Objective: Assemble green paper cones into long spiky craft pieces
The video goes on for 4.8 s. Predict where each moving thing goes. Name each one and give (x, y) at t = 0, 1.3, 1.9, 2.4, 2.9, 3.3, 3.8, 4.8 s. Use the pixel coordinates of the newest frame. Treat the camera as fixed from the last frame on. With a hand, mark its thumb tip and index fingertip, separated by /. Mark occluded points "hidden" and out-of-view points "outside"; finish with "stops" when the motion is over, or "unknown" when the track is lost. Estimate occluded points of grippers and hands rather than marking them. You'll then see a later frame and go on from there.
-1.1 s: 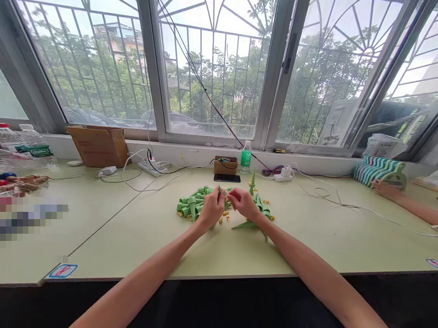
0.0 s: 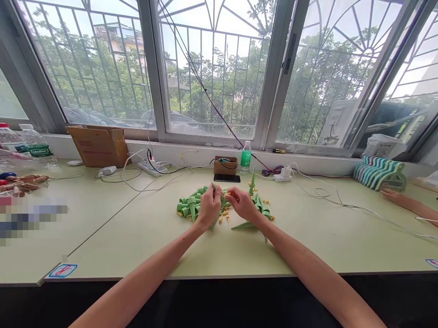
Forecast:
green paper cone: (218, 190) (227, 191) stops
left hand: (220, 187)/(222, 194) (222, 187)/(224, 193) (229, 192)/(228, 191) (230, 199)/(228, 190) (231, 199)/(228, 191) (229, 195)/(226, 189) (230, 197)/(228, 191) (223, 186)/(223, 194)
right hand: (227, 196)/(227, 197) (233, 189)/(235, 198) (234, 188)/(235, 198) (232, 190)/(238, 200) (233, 189)/(238, 200) (232, 190)/(232, 197) (234, 189)/(238, 200) (233, 189)/(235, 199)

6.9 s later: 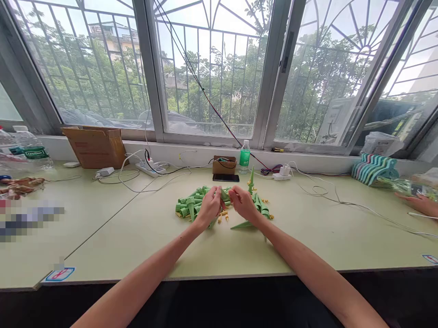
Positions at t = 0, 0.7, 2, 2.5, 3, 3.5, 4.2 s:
left hand: (222, 187)/(224, 196) (229, 194)/(226, 190) (221, 186)/(222, 197) (222, 187)/(224, 198) (225, 188)/(223, 196) (226, 190)/(227, 193) (228, 191)/(228, 192)

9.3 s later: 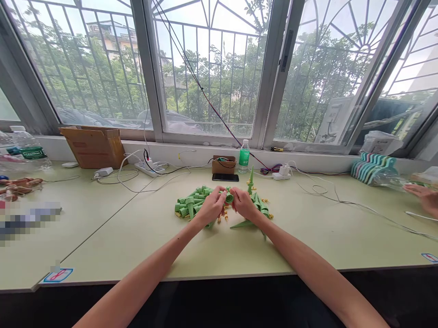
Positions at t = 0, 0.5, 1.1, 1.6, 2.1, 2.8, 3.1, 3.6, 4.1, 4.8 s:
green paper cone: (229, 198) (229, 197) (229, 198) (229, 198) (229, 198) (229, 198) (229, 198) (227, 191) stops

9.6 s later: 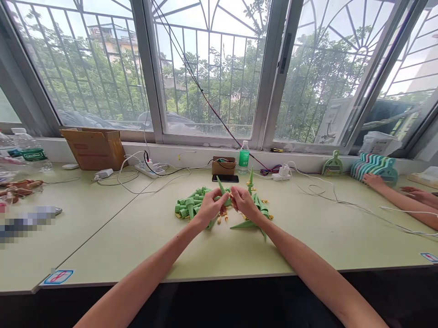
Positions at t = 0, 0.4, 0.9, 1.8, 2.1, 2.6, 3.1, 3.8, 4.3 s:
right hand: (232, 188)/(235, 199) (230, 190)/(230, 198) (230, 190)/(230, 199) (230, 191)/(232, 204) (230, 191)/(234, 207) (229, 190)/(235, 209) stops

